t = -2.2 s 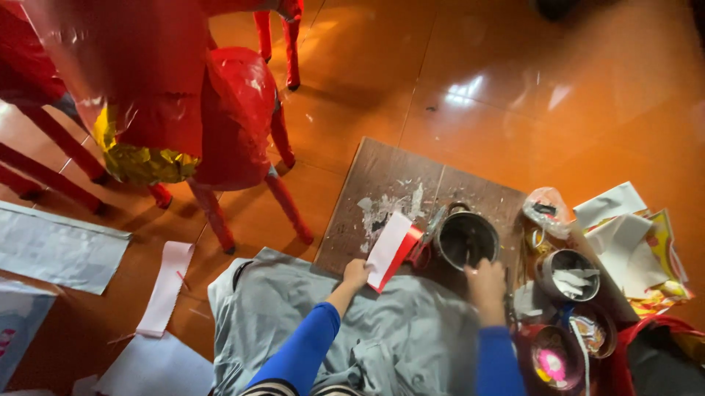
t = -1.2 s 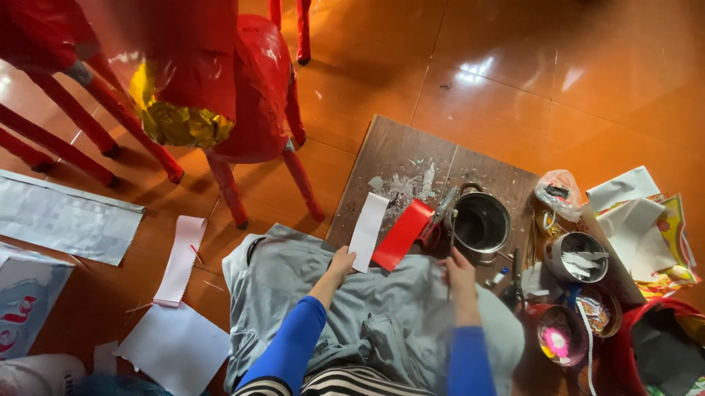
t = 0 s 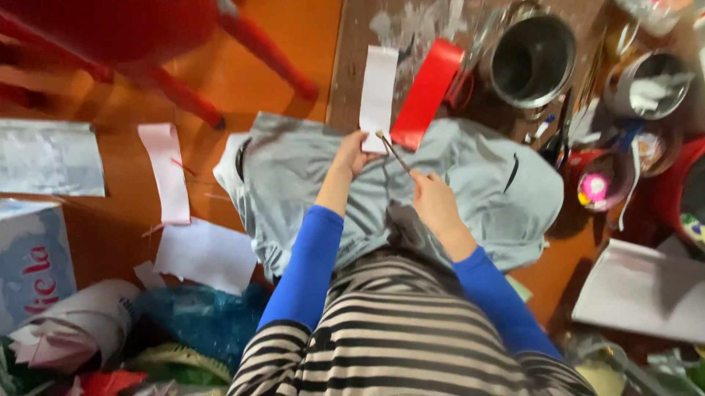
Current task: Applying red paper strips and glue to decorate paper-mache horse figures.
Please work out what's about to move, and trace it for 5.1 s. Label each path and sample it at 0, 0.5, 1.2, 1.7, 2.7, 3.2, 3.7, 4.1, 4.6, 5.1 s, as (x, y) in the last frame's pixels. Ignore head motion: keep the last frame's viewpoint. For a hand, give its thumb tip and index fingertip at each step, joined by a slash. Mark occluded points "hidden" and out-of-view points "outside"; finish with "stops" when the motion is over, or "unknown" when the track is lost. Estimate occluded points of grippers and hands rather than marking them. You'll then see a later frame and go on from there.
red paper strip with white back: (378, 97) (376, 88) (376, 105) (376, 63) (348, 153) (122, 249) hidden outside outside outside
thin glue brush: (397, 155) (415, 160) (429, 91) (433, 151) (555, 112) stops
left hand: (367, 132)/(376, 130) (366, 125)/(379, 124) (365, 133)/(377, 133) (361, 70)/(373, 60) (358, 151)/(337, 117) outside unknown
right hand: (418, 187)/(413, 173) (433, 196)/(429, 182) (432, 127)/(431, 113) (441, 167)/(437, 148) (375, 137)/(368, 131) unknown

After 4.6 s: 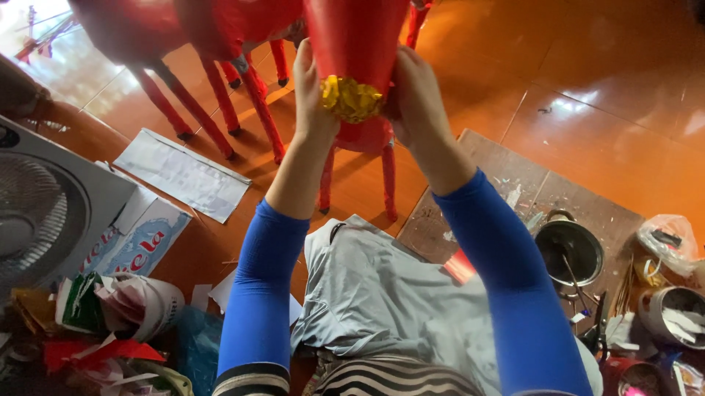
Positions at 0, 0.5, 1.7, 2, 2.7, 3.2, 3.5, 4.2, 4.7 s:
red paper strip with white back: (355, 53) (333, 62) (332, 51) hidden hidden hidden hidden hidden hidden
red paper strip with white back: hidden hidden hidden hidden hidden hidden hidden (433, 264) (443, 275)
red paper strip with white back: (459, 266) (459, 266) (459, 266) (459, 266) (491, 255) (472, 255) (463, 268) (430, 262) (461, 256)
left hand: (326, 43)/(333, 39) (312, 65)/(324, 51) (270, 33)/(325, 35) (309, 151)/(339, 154) (423, 275)/(428, 275) (422, 267)/(427, 268) (434, 264)/(436, 259) (427, 281)/(434, 274) (434, 283)/(442, 278)
right hand: (395, 46)/(375, 46) (342, 72)/(352, 47) (401, 46)/(367, 40) (433, 196)/(416, 197) (473, 272)/(493, 265) (472, 264)/(496, 260) (458, 271)/(460, 271) (454, 273)/(456, 262) (455, 272)/(449, 269)

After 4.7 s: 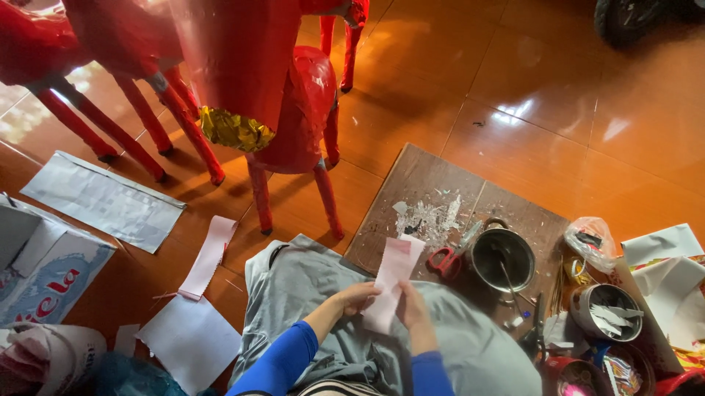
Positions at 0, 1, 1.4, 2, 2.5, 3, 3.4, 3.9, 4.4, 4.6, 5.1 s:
thin glue brush: (509, 284) (513, 262) (512, 276) (487, 271) (505, 266) (518, 270) stops
red paper strip with white back: (389, 284) (401, 277) (391, 267) (392, 269) (391, 268) stops
red paper strip with white back: (404, 264) (420, 263) (415, 260) stops
left hand: (380, 293)/(388, 287) (389, 286)/(392, 275) (390, 281)/(386, 272) (384, 285)/(380, 268) (381, 282)/(379, 266) (380, 282)/(379, 269) (380, 280)/(379, 270) stops
right hand: (400, 280)/(395, 278) (509, 263)/(516, 253) (508, 286)/(518, 283) (482, 298)/(487, 291) (499, 295)/(491, 292) (499, 297)/(503, 293) stops

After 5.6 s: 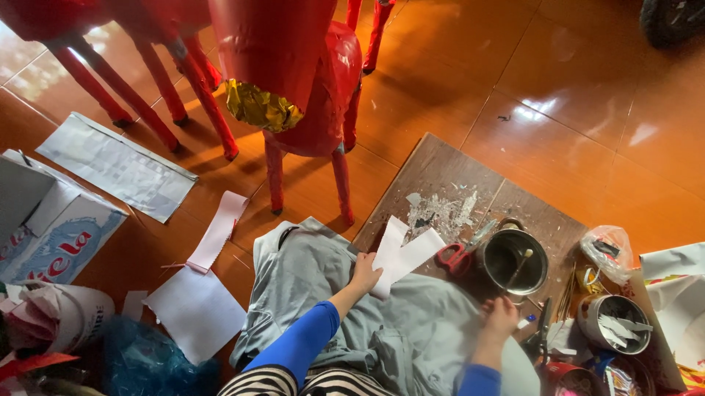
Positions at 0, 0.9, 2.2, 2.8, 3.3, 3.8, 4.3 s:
thin glue brush: (518, 272) (513, 272) (507, 269) (511, 263) (511, 258) (399, 257) (397, 253)
red paper strip with white back: (388, 254) (384, 252) (382, 252) (380, 247) (380, 247) (379, 249) (380, 240)
left hand: (384, 267)/(377, 252) (378, 256)/(376, 249) (376, 263)/(369, 241) (423, 31)/outside (406, 182)/(390, 175) (382, 274)/(362, 276) (376, 252)/(371, 254)
right hand: (499, 297)/(502, 293) (496, 296)/(499, 292) (493, 292)/(496, 288) (494, 287)/(497, 284) (490, 284)/(495, 282) (418, 282)/(411, 267) (407, 273)/(403, 267)

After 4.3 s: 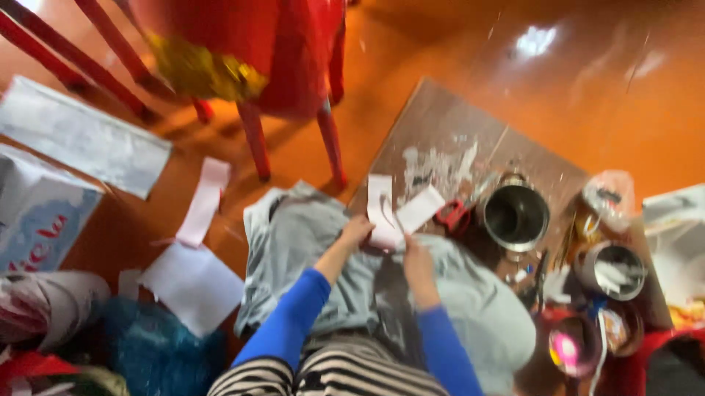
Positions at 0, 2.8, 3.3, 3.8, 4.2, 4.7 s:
thin glue brush: (399, 223) (431, 211) (430, 210) (429, 209) (432, 207) (427, 212)
right hand: (410, 244)/(405, 238) (430, 235)/(431, 225) (430, 234)/(431, 223) (429, 237)/(431, 226) stops

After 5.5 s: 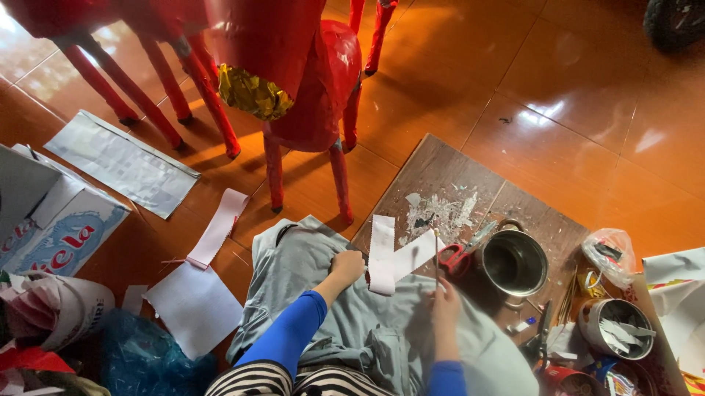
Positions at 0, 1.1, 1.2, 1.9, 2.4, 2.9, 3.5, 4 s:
thin glue brush: (436, 256) (441, 259) (441, 259) (438, 268) (438, 265) (439, 263) (409, 253) (412, 280)
left hand: (361, 262)/(356, 264) (407, 106)/(398, 90) (405, 140)/(394, 132) (382, 273)/(365, 272) (371, 271)/(368, 268) (376, 263)/(378, 267) (381, 260)/(391, 263) (390, 273)/(398, 275)
right hand: (438, 287)/(439, 276) (441, 287)/(443, 276) (441, 289)/(443, 278) (439, 295)/(440, 283) (439, 294)/(440, 283) (441, 293)/(443, 281) (400, 282)/(398, 286) (417, 312)/(420, 300)

